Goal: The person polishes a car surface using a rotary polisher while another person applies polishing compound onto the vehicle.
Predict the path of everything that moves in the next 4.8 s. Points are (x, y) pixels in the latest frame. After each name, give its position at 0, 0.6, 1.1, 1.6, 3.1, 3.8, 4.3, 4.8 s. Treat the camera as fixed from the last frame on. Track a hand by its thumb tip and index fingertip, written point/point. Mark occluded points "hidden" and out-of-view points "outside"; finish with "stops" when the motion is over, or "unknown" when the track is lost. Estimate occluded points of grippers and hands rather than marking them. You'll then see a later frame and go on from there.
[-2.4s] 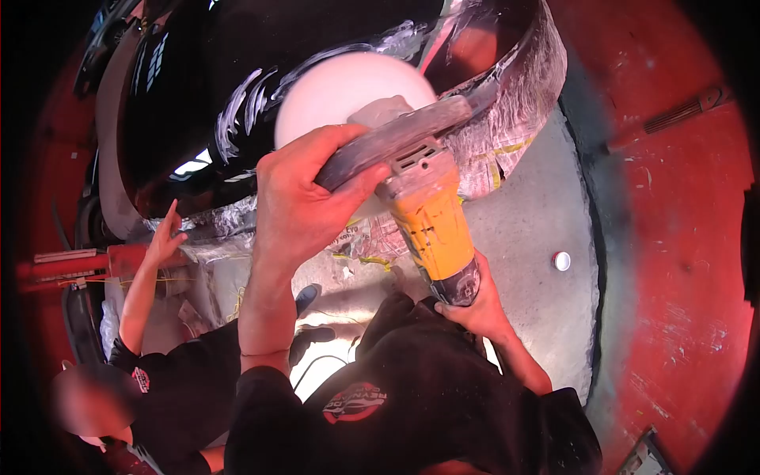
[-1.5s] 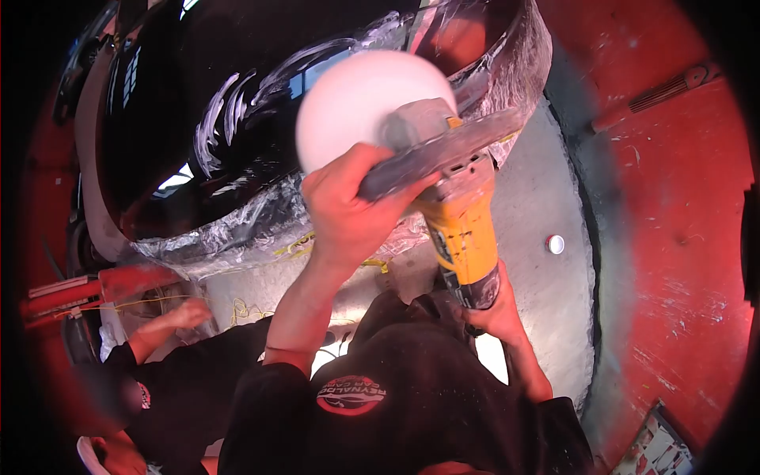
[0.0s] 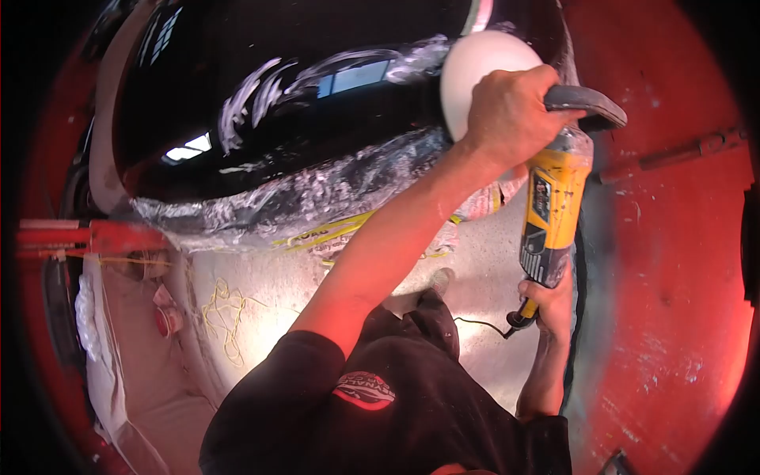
yellow rotary polisher with white pad: (556, 166) (286, 219) (192, 175) (371, 93) (513, 90) (229, 199) (367, 171) (248, 222)
left hand: (577, 114)/(555, 99) (215, 199)/(198, 203) (129, 156)/(127, 153) (295, 4)/(284, 13) outside (154, 181)/(149, 173) (293, 104)/(276, 113) (176, 207)/(170, 212)
right hand: (521, 287)/(541, 250) (358, 329)/(382, 256) (264, 296)/(284, 215) (374, 268)/(427, 190) (469, 240)/(503, 191) (294, 319)/(319, 242) (407, 304)/(425, 247) (322, 333)/(338, 260)

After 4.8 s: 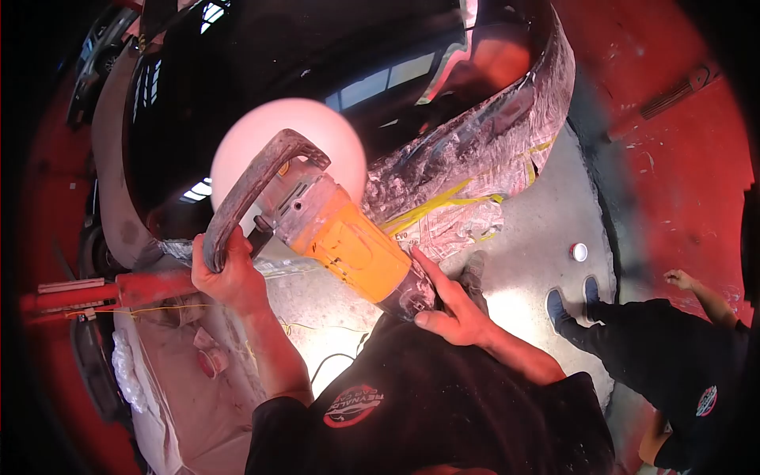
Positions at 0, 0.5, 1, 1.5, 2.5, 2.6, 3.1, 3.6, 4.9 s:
yellow rotary polisher with white pad: (323, 223) (511, 134) (494, 171) (381, 241) (438, 221) (401, 241) (463, 218) (410, 237) (463, 128)
left hand: (237, 222)/(231, 228) (474, 77)/(459, 75) (463, 135)/(447, 129) (322, 251)/(307, 257) (389, 214)/(376, 214) (337, 246)/(326, 250) (432, 217)/(423, 212) (357, 240)/(342, 246) (395, 84)/(384, 88)
right hand: (415, 321)/(417, 247) (505, 270)/(526, 213) (487, 286)/(509, 239) (419, 333)/(438, 272) (444, 320)/(466, 266) (424, 331)/(445, 271) (468, 314)/(483, 264) (435, 326)/(455, 275) (541, 276)/(572, 212)

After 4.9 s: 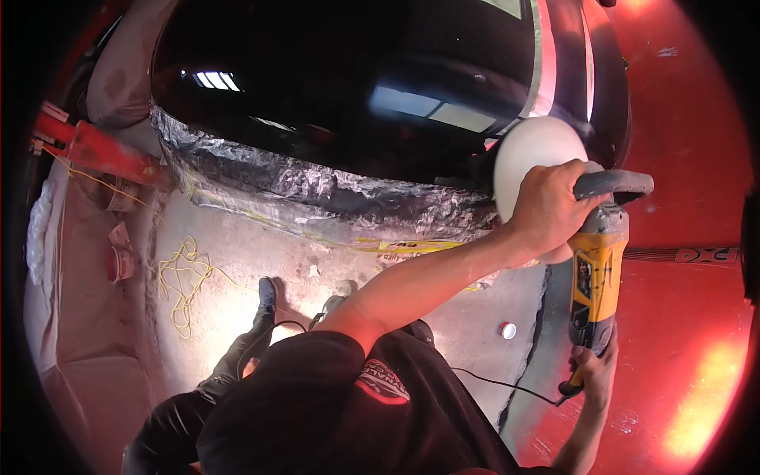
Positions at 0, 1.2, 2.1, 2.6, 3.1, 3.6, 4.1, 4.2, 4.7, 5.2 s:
yellow rotary polisher with white pad: (594, 237) (592, 175) (495, 155) (499, 188) (527, 241) (340, 215) (482, 227) (531, 223) (595, 221) (413, 53)
left hand: (604, 195)/(591, 185) (576, 127)/(566, 109) (449, 149)/(426, 149) (435, 187)/(410, 181) (476, 260)/(453, 238) (257, 236)/(251, 239) (431, 202)/(407, 193) (509, 199)/(494, 189) (612, 170)/(604, 161) outside
right hand: (575, 349)/(596, 314) (612, 309)/(627, 268) (563, 317)/(588, 241) (550, 339)/(581, 265) (552, 371)/(585, 310) (419, 339)/(460, 252) (480, 346)/(520, 285) (506, 346)/(539, 298) (558, 327)/(572, 294) (416, 215)/(454, 152)

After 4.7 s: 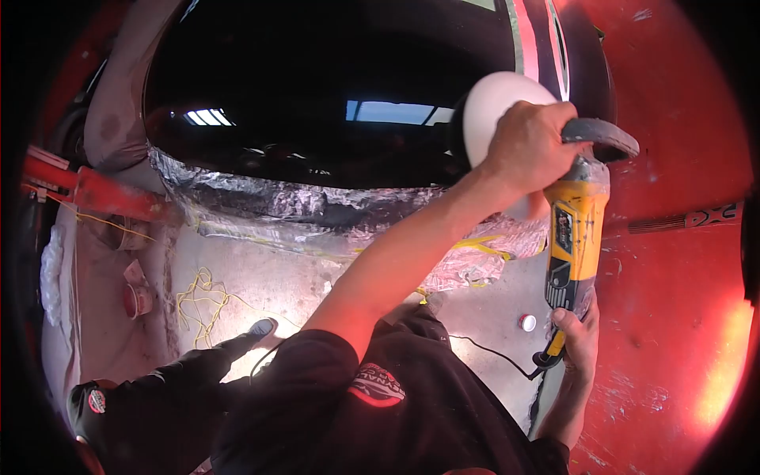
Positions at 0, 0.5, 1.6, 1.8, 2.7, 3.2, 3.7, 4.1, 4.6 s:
yellow rotary polisher with white pad: (575, 196) (355, 71) (565, 137) (541, 123) (446, 137) (574, 205) (400, 203) (439, 238) (545, 259)
left hand: (581, 140)/(571, 133) outside/(271, 6) (553, 34)/(536, 30) (519, 18)/(502, 14) (376, 41)/(365, 36) (587, 135)/(583, 131) (315, 145)/(307, 141) (389, 218)/(381, 225) (554, 235)/(551, 231)
right hand: (555, 311)/(568, 276) (377, 217)/(417, 153) (528, 248)/(546, 204) (510, 254)/(529, 203) (438, 299)/(473, 221) (517, 314)/(541, 269) (405, 340)/(444, 268) (429, 352)/(461, 292) (494, 342)/(514, 309)

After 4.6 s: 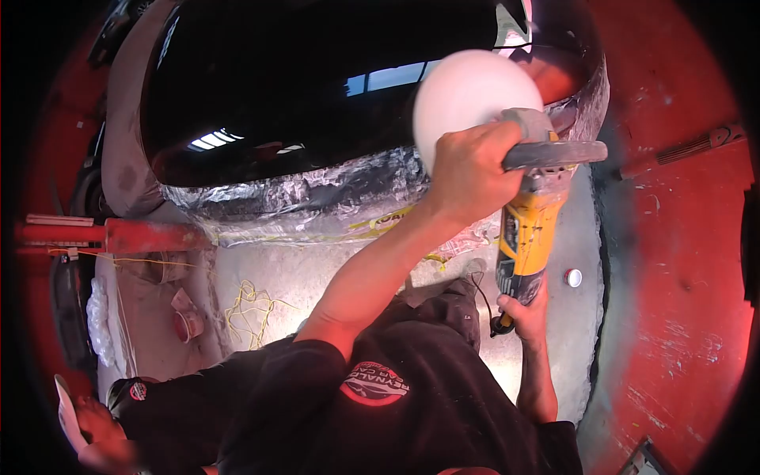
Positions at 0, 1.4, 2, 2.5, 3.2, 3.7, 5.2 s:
yellow rotary polisher with white pad: (532, 190) (628, 146) (621, 154) (635, 88) (641, 102) (623, 80) (590, 42)
left hand: (520, 155)/(512, 150) (634, 97)/(627, 93) (623, 121)/(621, 113) (628, 37)/(619, 34) (635, 60)/(628, 55) (600, 29)/(591, 26) outside
right hand: (500, 298)/(522, 258) (607, 246)/(609, 215) (614, 268)/(616, 227) (638, 192)/(635, 169) (647, 208)/(646, 186) (648, 206)/(647, 179) (609, 154)/(594, 122)

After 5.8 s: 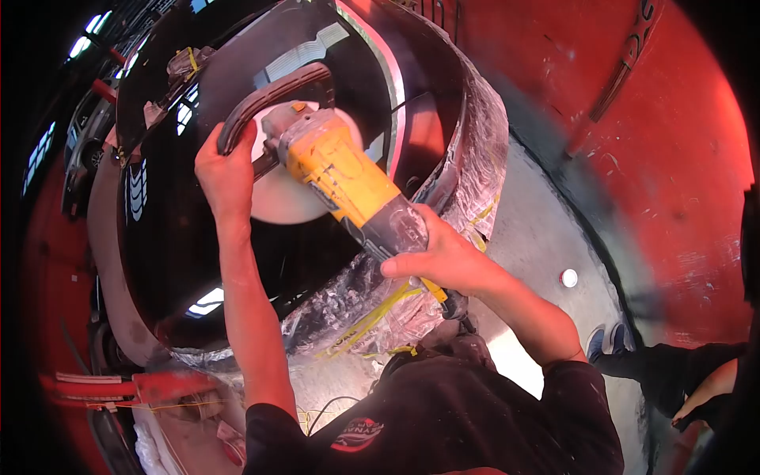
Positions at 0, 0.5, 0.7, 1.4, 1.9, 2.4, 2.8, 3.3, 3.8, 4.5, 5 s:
yellow rotary polisher with white pad: (327, 157) (435, 139) (407, 192) (447, 247) (479, 221) (388, 313) (466, 235) (365, 259) (226, 315) (391, 197) (233, 190)
left hand: (250, 123)/(249, 130) (367, 77)/(356, 84) (331, 149)/(325, 160) (416, 246)/(411, 254) (463, 206)/(460, 207) (358, 337)/(353, 345) (454, 226)/(446, 230) (307, 257)/(298, 264) (172, 308)/(173, 309) (336, 153)/(331, 153) (200, 173)/(206, 176)
right hand: (384, 269)/(400, 210) (465, 250)/(471, 202) (455, 309)/(457, 246) (488, 336)/(481, 285) (501, 312)/(496, 266) (445, 375)/(437, 324) (492, 325)/(492, 282) (424, 357)/(434, 303) (300, 391)/(311, 326) (454, 313)/(469, 261) (280, 269)/(325, 192)

